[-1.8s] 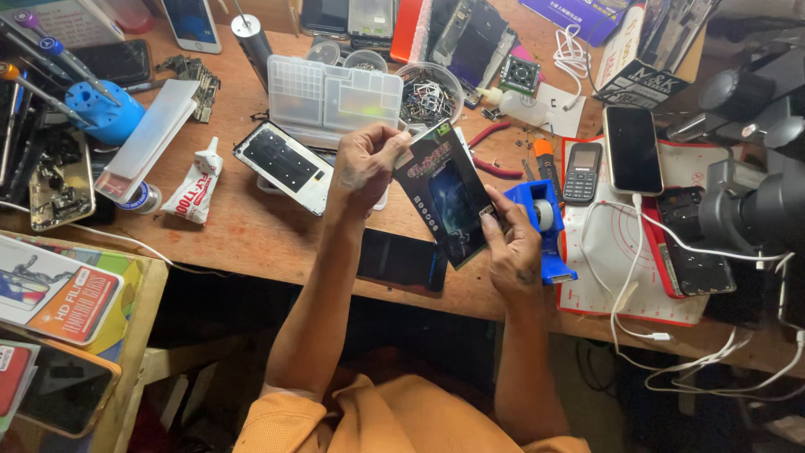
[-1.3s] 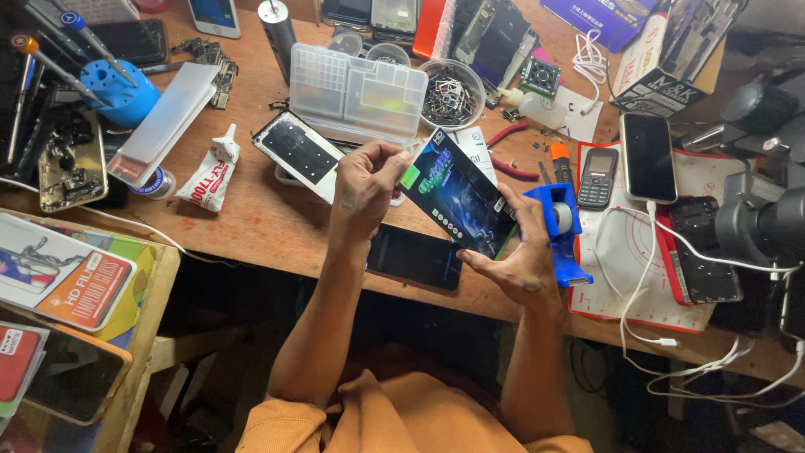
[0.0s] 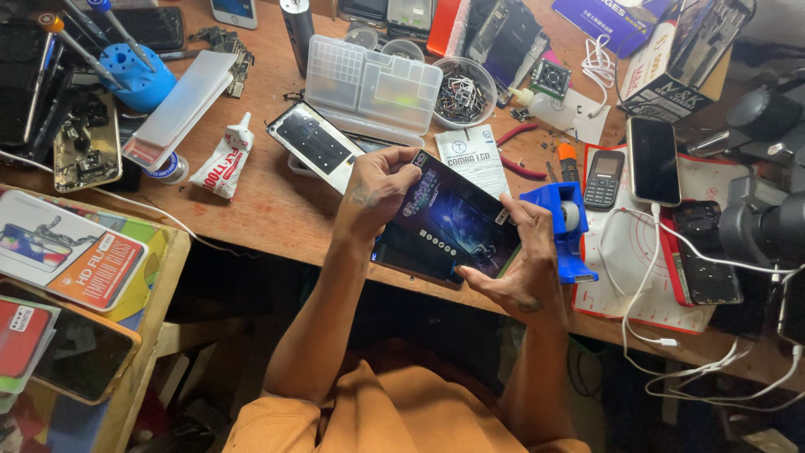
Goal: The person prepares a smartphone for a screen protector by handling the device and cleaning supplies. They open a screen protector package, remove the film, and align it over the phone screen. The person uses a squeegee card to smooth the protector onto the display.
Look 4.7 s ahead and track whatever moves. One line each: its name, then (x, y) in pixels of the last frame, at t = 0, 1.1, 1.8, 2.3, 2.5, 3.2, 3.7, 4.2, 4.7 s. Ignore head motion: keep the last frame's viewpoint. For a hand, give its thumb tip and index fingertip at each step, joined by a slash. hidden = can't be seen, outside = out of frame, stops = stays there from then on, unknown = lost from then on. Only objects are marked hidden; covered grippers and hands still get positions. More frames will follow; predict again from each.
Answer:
holographic screen protector box: (463, 216) (489, 192) (511, 196) stops
left hand: (419, 167)/(428, 153) (425, 179)/(428, 148) (437, 196)/(439, 190) (439, 194)/(441, 189) (437, 193)/(439, 189) (432, 189)/(434, 185) (434, 191)/(433, 180) (425, 186)/(426, 171) (434, 171)/(434, 172)
right hand: (461, 270)/(506, 194) (517, 225)/(526, 188) (492, 212)/(493, 197) (492, 212)/(495, 196) (489, 213)/(494, 196) (485, 214)/(487, 200) (485, 213)/(487, 202) stops

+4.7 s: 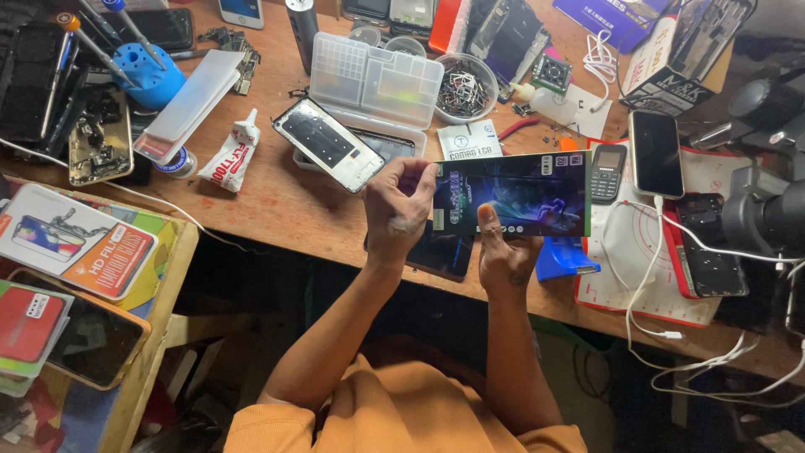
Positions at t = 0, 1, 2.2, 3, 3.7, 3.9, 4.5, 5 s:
holographic screen protector box: (512, 194) (517, 201) (527, 190) (538, 201) (537, 190) (553, 180) (562, 159) (594, 123)
translucent flat plastic case: hidden hidden hidden hidden (471, 227) (477, 218) (429, 210) (359, 187)
left hand: (436, 164)/(435, 165) (460, 176)/(440, 173) (447, 164)/(454, 169) (463, 216)/(475, 231) (452, 230)/(461, 244) (425, 232)/(437, 241) (375, 222)/(370, 208) (311, 208)/(308, 199)
right hand: (485, 207)/(492, 200) (480, 210)/(501, 195) (529, 201)/(520, 188) (578, 200)/(544, 150) (596, 180)/(538, 136) (612, 171)/(554, 127) (590, 157)/(565, 117) (600, 108)/(624, 115)

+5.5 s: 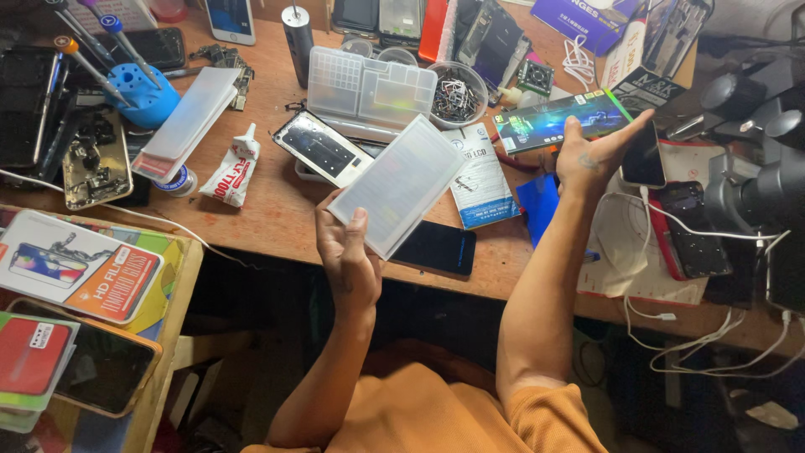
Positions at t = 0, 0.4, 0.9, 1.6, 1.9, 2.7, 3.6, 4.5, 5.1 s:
holographic screen protector box: (562, 122) (604, 159) (730, 398) hidden hidden hidden hidden hidden hidden
translucent flat plastic case: (396, 186) (453, 197) (499, 219) (500, 231) (480, 218) (455, 170) (445, 172) (433, 173) (436, 180)
left hand: (359, 215)/(352, 191) (399, 215)/(392, 186) (445, 228)/(443, 198) (448, 241)/(445, 207) (434, 210)/(435, 181) (431, 188)/(424, 185) (479, 185)/(438, 179) (464, 183)/(421, 178) (477, 193)/(429, 186)
right hand: (572, 118)/(648, 107) (633, 166)/(702, 145) (790, 432)/outside (690, 407)/(702, 412) (729, 347)/(720, 344) (470, 193)/(476, 169) (466, 204)/(457, 186) (464, 198)/(466, 174) (467, 194)/(467, 196)

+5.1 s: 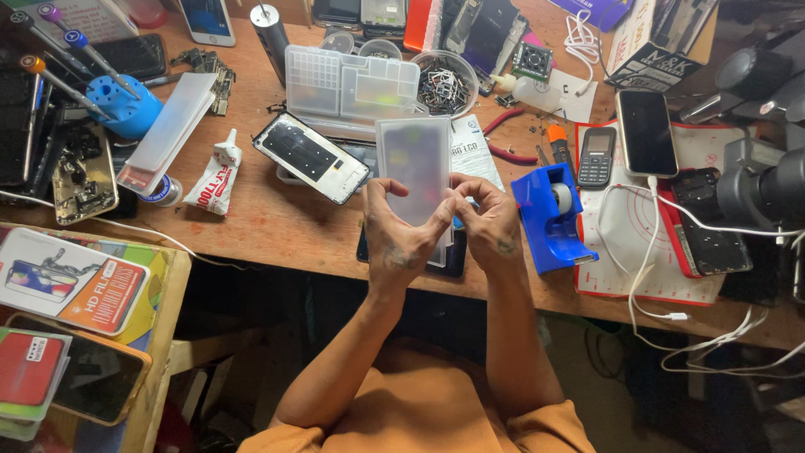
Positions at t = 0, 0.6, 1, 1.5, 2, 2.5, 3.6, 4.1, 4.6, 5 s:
translucent flat plastic case: (415, 185) (402, 177) (394, 175) (404, 184) (370, 176) (371, 173) (305, 187) (445, 188) outside hidden
white protective sleeve: hidden hidden hidden (404, 177) (497, 153) (481, 175) stops
pink and green wipe packets: hidden hidden hidden hidden (378, 195) (392, 202) (421, 155) stops
left hand: (452, 200)/(405, 194) (447, 202)/(396, 194) (435, 198)/(388, 193) (443, 201)/(397, 192) (403, 187)/(368, 184) (387, 190)/(361, 183) (342, 201)/(303, 201) (447, 232)/(432, 205) (562, 308)/(568, 296) (496, 269)/(502, 254)
right hand: (452, 197)/(452, 198) (442, 199)/(440, 172) (426, 202)/(438, 175) (435, 198)/(438, 190) (511, 162)/(526, 158) (433, 208)/(445, 187) (427, 169)/(436, 153) (464, 260)/(472, 241) outside (647, 373)/(642, 369)

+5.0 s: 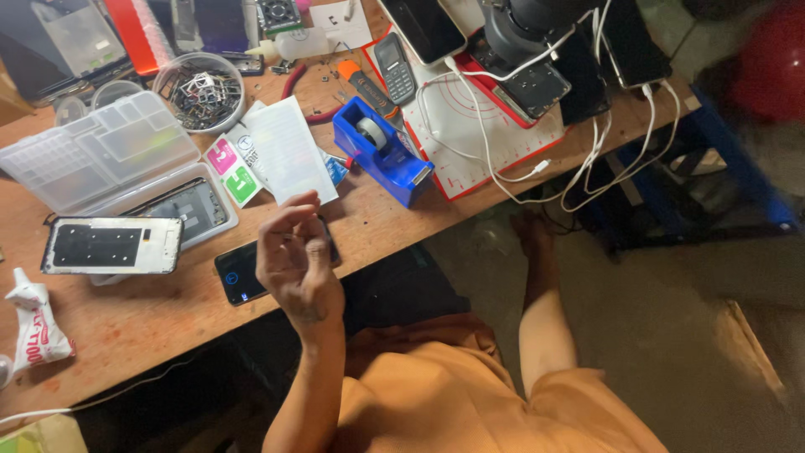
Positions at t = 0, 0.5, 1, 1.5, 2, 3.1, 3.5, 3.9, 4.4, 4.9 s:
white protective sleeve: (289, 155) (289, 155) (281, 139) (283, 133) (227, 171) (258, 181) (274, 193) (283, 213) (279, 154) outside
screen protector with purple backing: hidden hidden hidden hidden (215, 176) (239, 175) (263, 183) (263, 145) (349, 62) (288, 164)
left hand: (317, 225)/(307, 210) (228, 215)/(218, 201) (244, 233)/(236, 217) (225, 219)/(223, 206) (177, 165)/(202, 161) (245, 197)/(248, 192) (266, 220)/(264, 208) (269, 222)/(272, 214) (259, 153)/(264, 162) (231, 149)/(258, 148)
right hand: (552, 212)/(548, 211) (636, 200)/(653, 189) (268, 174)/(278, 105) (283, 147)/(290, 68) (244, 168)/(250, 108) (275, 152)/(267, 97) (264, 111)/(272, 112) (274, 114)/(265, 101) (367, 36)/(370, 21) (277, 140)/(279, 110)

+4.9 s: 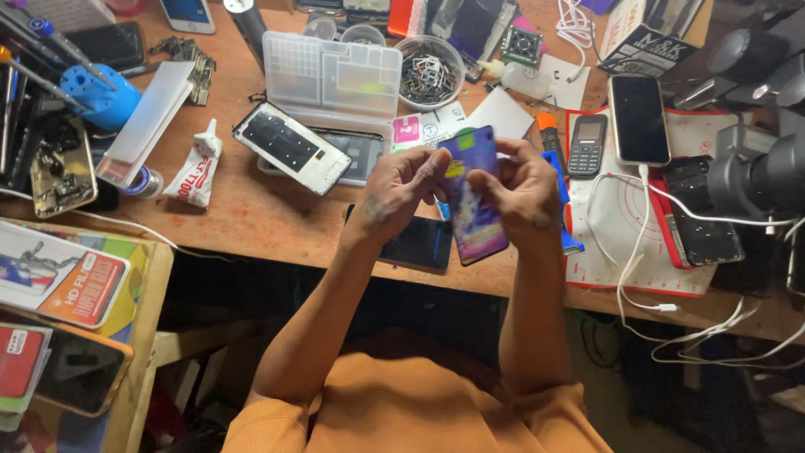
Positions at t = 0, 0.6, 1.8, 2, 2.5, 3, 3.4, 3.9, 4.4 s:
screen protector with purple backing: (474, 195) (447, 181) (452, 170) (452, 170) (452, 170) (452, 170) (452, 170) (467, 165) (465, 184)
black phone display panel: (405, 240) (405, 240) (392, 239) (393, 239) (392, 237) (393, 238) (494, 181) (550, 157) (581, 168)
white and blue Combo LCD packet: (444, 133) (444, 133) (444, 133) (444, 133) (444, 133) (444, 133) (444, 133) (462, 150) (467, 184)
left hand: (443, 159)/(455, 166) (414, 168)/(420, 170) (334, 222)/(334, 213) (335, 220)/(336, 208) (337, 214)/(340, 202) (310, 221)/(318, 207) (406, 231)/(402, 214) (469, 181)/(434, 163) (461, 199)/(444, 206)
right hand: (474, 169)/(487, 144) (441, 223)/(481, 165) (414, 264)/(424, 206) (409, 268)/(412, 206) (403, 276)/(401, 211) (405, 270)/(408, 196) (497, 222)/(533, 149) (559, 215)/(597, 149) (584, 220)/(619, 153)

